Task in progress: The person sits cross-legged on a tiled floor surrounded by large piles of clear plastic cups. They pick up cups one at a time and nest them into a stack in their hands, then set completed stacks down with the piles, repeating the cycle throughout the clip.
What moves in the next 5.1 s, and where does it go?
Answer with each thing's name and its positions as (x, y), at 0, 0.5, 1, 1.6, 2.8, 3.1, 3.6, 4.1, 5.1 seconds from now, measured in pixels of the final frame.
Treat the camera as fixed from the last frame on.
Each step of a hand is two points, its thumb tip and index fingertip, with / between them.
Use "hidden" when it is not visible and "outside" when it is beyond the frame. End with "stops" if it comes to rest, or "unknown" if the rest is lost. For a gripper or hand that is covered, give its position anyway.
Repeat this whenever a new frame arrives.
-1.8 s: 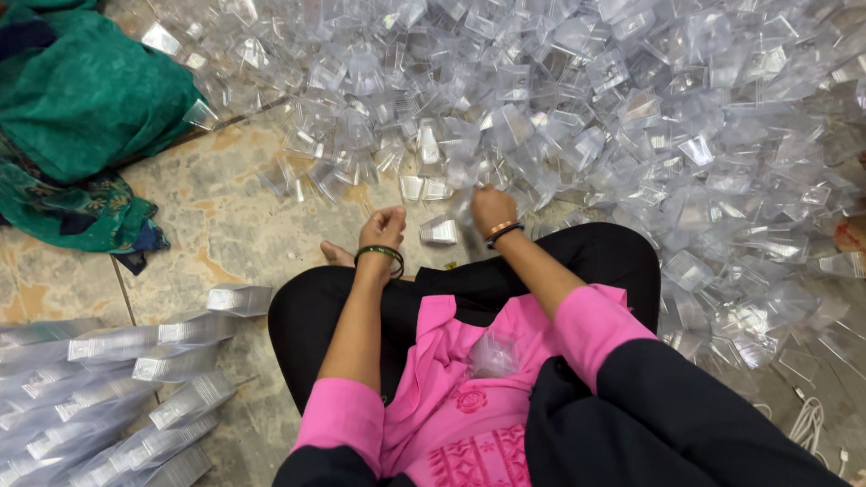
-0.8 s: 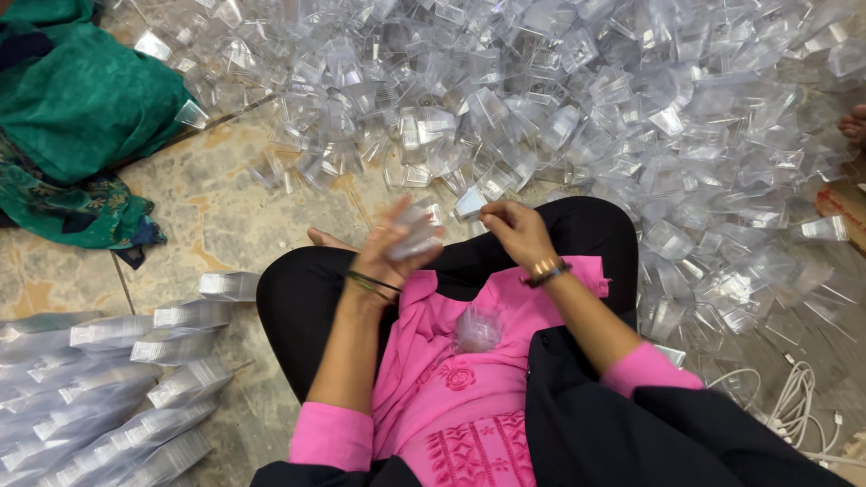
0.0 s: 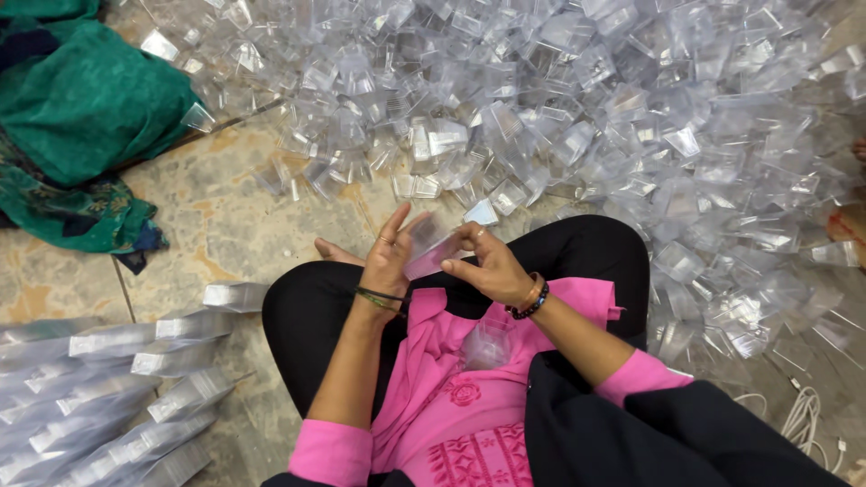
stack of clear plastic cups: (430, 246) (412, 230) (401, 239) stops
short stack of clear plastic cups: hidden hidden hidden (388, 223) (416, 211) (417, 221) (417, 221) hidden hidden
short stack of clear plastic cups: hidden hidden hidden hidden hidden hidden hidden (468, 198) (444, 239)
left hand: (412, 234)/(417, 210) (377, 202)/(366, 190) (403, 213)/(380, 193) (373, 211)/(384, 204) (409, 230)/(417, 214) (419, 231)/(413, 214) (382, 188)/(365, 180) (404, 213)/(420, 215) (438, 251)/(440, 242)
right hand: (442, 266)/(443, 240) (417, 248)/(409, 237) (440, 189)/(438, 178) (409, 177)/(409, 175) (414, 227)/(407, 219) (442, 172)/(438, 167) (408, 150)/(416, 141) (480, 194)/(472, 182) (474, 240)/(468, 231)

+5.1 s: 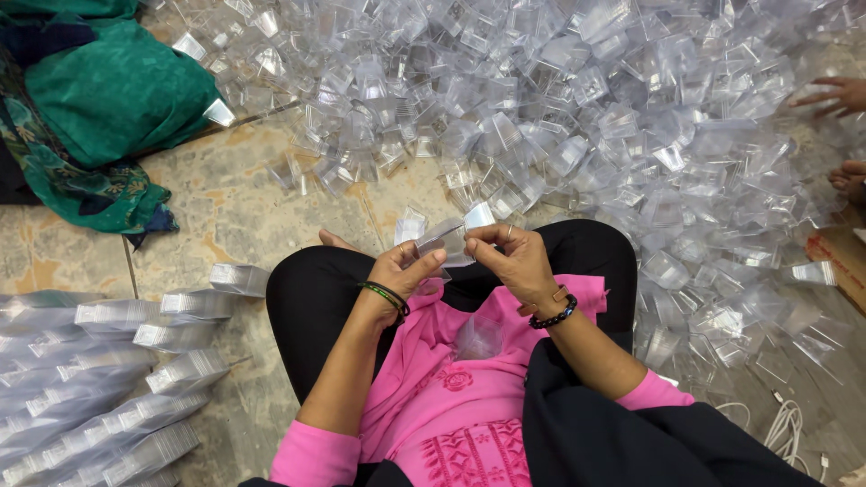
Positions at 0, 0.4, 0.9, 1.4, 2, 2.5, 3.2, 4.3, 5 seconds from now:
stack of clear plastic cups: (410, 227) (410, 227) (410, 227) (410, 227) (410, 227) (410, 227) (410, 227) (413, 228) (447, 222)
short stack of clear plastic cups: (445, 243) (438, 240) (418, 226) hidden hidden hidden hidden hidden hidden
short stack of clear plastic cups: hidden hidden (353, 222) (363, 220) (359, 228) (392, 234) (400, 236) hidden hidden
left hand: (438, 254)/(441, 248) (441, 267)/(427, 224) (356, 193)/(351, 181) (385, 217)/(363, 205) (356, 208)/(354, 207) (402, 226)/(393, 212) (387, 212)/(396, 206) (371, 192)/(371, 193) (395, 198)/(431, 209)
right hand: (474, 245)/(468, 237) (469, 257)/(459, 244) (426, 254)/(407, 244) (412, 226)/(411, 213) (369, 193)/(375, 197) (396, 216)/(391, 215) (433, 176)/(429, 192) (417, 235)/(416, 228) (488, 216)/(470, 221)

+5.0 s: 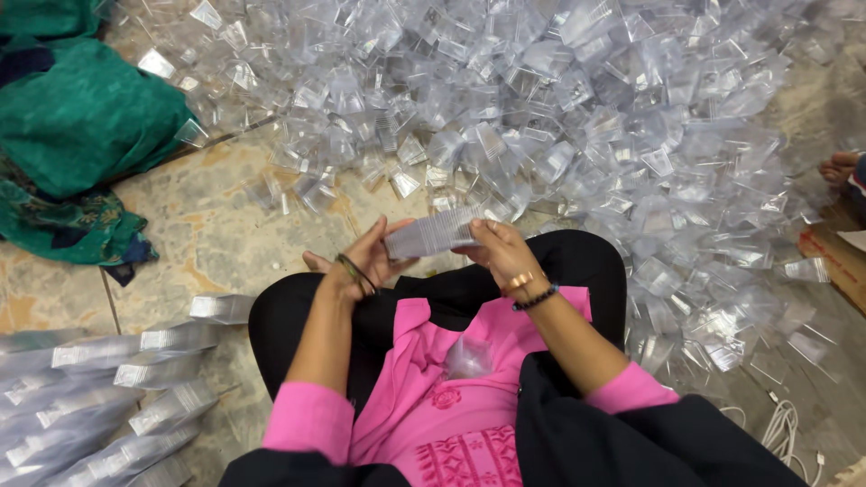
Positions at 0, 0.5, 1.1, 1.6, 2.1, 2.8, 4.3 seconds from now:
stack of clear plastic cups: (433, 234) (435, 265) (425, 304) (256, 379) (220, 418) (209, 422) (209, 422)
stack of clear plastic cups: hidden hidden hidden hidden hidden (365, 239) (464, 278)
left hand: (380, 208)/(418, 216) (411, 294)/(398, 237) (409, 344)/(362, 270) (255, 364)/(236, 324) (253, 404)/(247, 400) (352, 211)/(354, 219) (452, 299)/(452, 281)
right hand: (476, 221)/(459, 227) (480, 273)/(469, 244) (457, 281)/(448, 264) (380, 293)/(363, 265) (403, 159)/(408, 171) (364, 182)/(370, 160) (481, 257)/(469, 244)

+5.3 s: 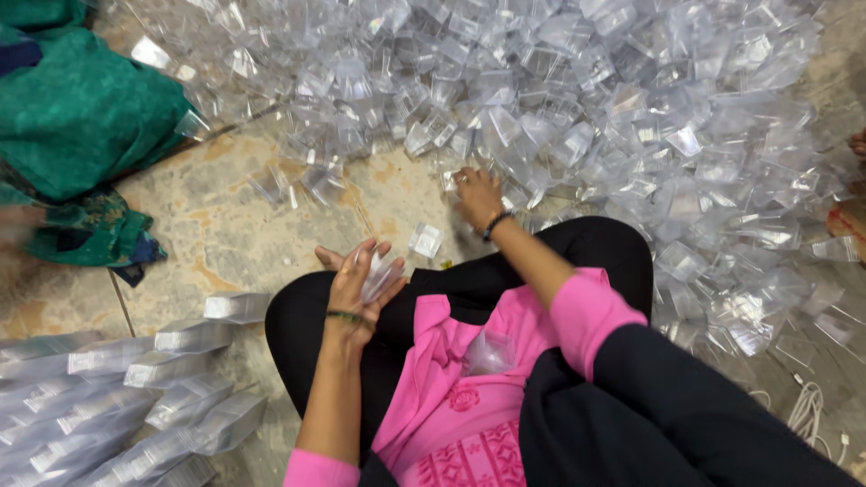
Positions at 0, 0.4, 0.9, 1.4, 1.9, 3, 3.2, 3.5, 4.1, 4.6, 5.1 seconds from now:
short stack of clear plastic cups: (377, 276) (408, 262) (430, 262) (432, 265) (435, 260) (450, 227) (427, 227) hidden hidden hidden hidden
left hand: (360, 255)/(374, 245) (365, 237)/(406, 234) (455, 265)/(433, 229) (455, 268)/(423, 216) (448, 266)/(433, 227) (382, 217)/(355, 189) (378, 214)/(360, 189) outside outside (380, 201)/(368, 194) (406, 208)/(403, 198)
right hand: (452, 205)/(451, 175) (480, 189)/(481, 186) (462, 269)/(447, 265) (509, 201)/(503, 188) (469, 240)/(462, 244) (456, 234)/(448, 224) (428, 251)/(414, 238) (449, 196)/(451, 185) (487, 216)/(490, 212) (418, 182)/(410, 172) (419, 185)/(409, 198)

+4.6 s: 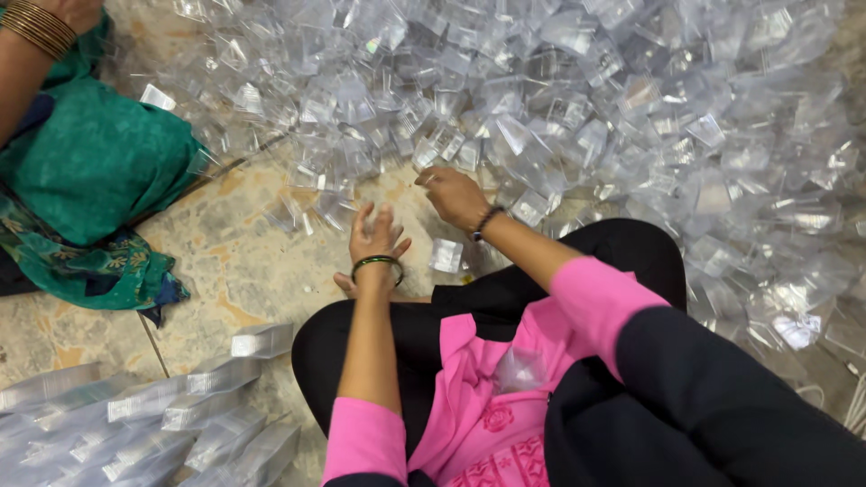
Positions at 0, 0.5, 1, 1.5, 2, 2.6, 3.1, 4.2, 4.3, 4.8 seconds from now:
short stack of clear plastic cups: hidden (422, 239) (430, 238) (457, 256) (463, 250) (442, 216) hidden hidden hidden hidden
short stack of clear plastic cups: hidden hidden hidden hidden hidden (368, 242) (396, 232) (485, 253) (485, 252) (459, 208)
left hand: (390, 216)/(378, 208) (417, 220)/(414, 209) (404, 208)/(422, 204) (456, 245)/(461, 221) (451, 271)/(455, 270) (362, 214)/(356, 209) (402, 210)/(393, 204) (465, 267)/(468, 260) (467, 270)/(462, 252) (412, 245)/(395, 223)
right hand: (427, 193)/(418, 183) (428, 196)/(420, 210) (470, 195)/(462, 187) (480, 258)/(465, 253) (491, 265)/(479, 257) (452, 239)/(443, 227) (463, 150)/(463, 142) (492, 235)/(479, 221) (495, 239)/(482, 212) (478, 230)/(470, 212)

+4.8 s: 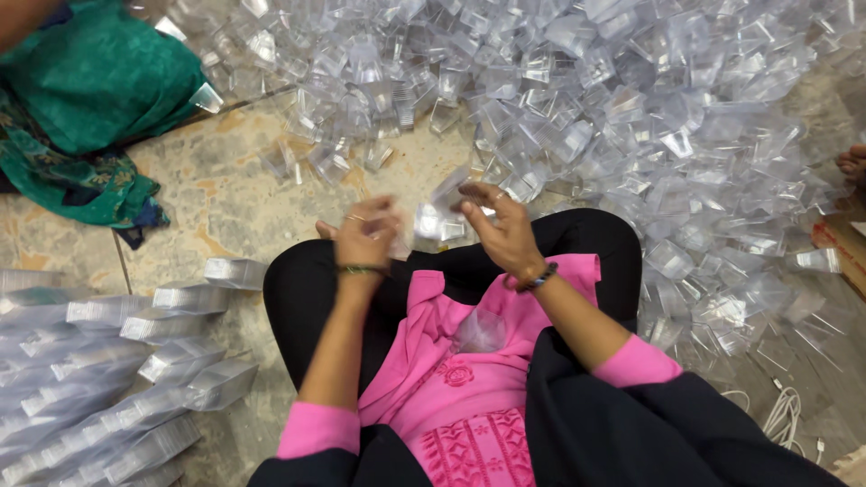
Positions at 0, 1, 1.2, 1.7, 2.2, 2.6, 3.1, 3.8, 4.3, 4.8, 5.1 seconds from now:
stack of clear plastic cups: (432, 223) (432, 223) (432, 223) (432, 223) (432, 223) (432, 217) (468, 205) (466, 255) (460, 278) (454, 303) (443, 296)
short stack of clear plastic cups: (396, 235) (398, 208) (395, 205) (402, 238) (405, 244) hidden hidden hidden hidden hidden hidden
left hand: (402, 218)/(389, 195) (407, 199)/(392, 182) (399, 194)/(396, 184) (365, 211)/(401, 208) (384, 216)/(426, 219) (398, 244)/(398, 189) (411, 196)/(428, 206) (418, 275)/(420, 237) (416, 306)/(399, 238) (406, 289)/(434, 274) (416, 307)/(405, 260)
right hand: (467, 214)/(462, 197) (411, 189)/(406, 188) (461, 209)/(459, 190) (485, 179)/(486, 183) (449, 227)/(438, 208) (442, 210)/(430, 200) (505, 198)/(495, 195) (503, 273)/(494, 238) (500, 285)/(492, 242) (486, 286)/(484, 262) (479, 288)/(477, 248)

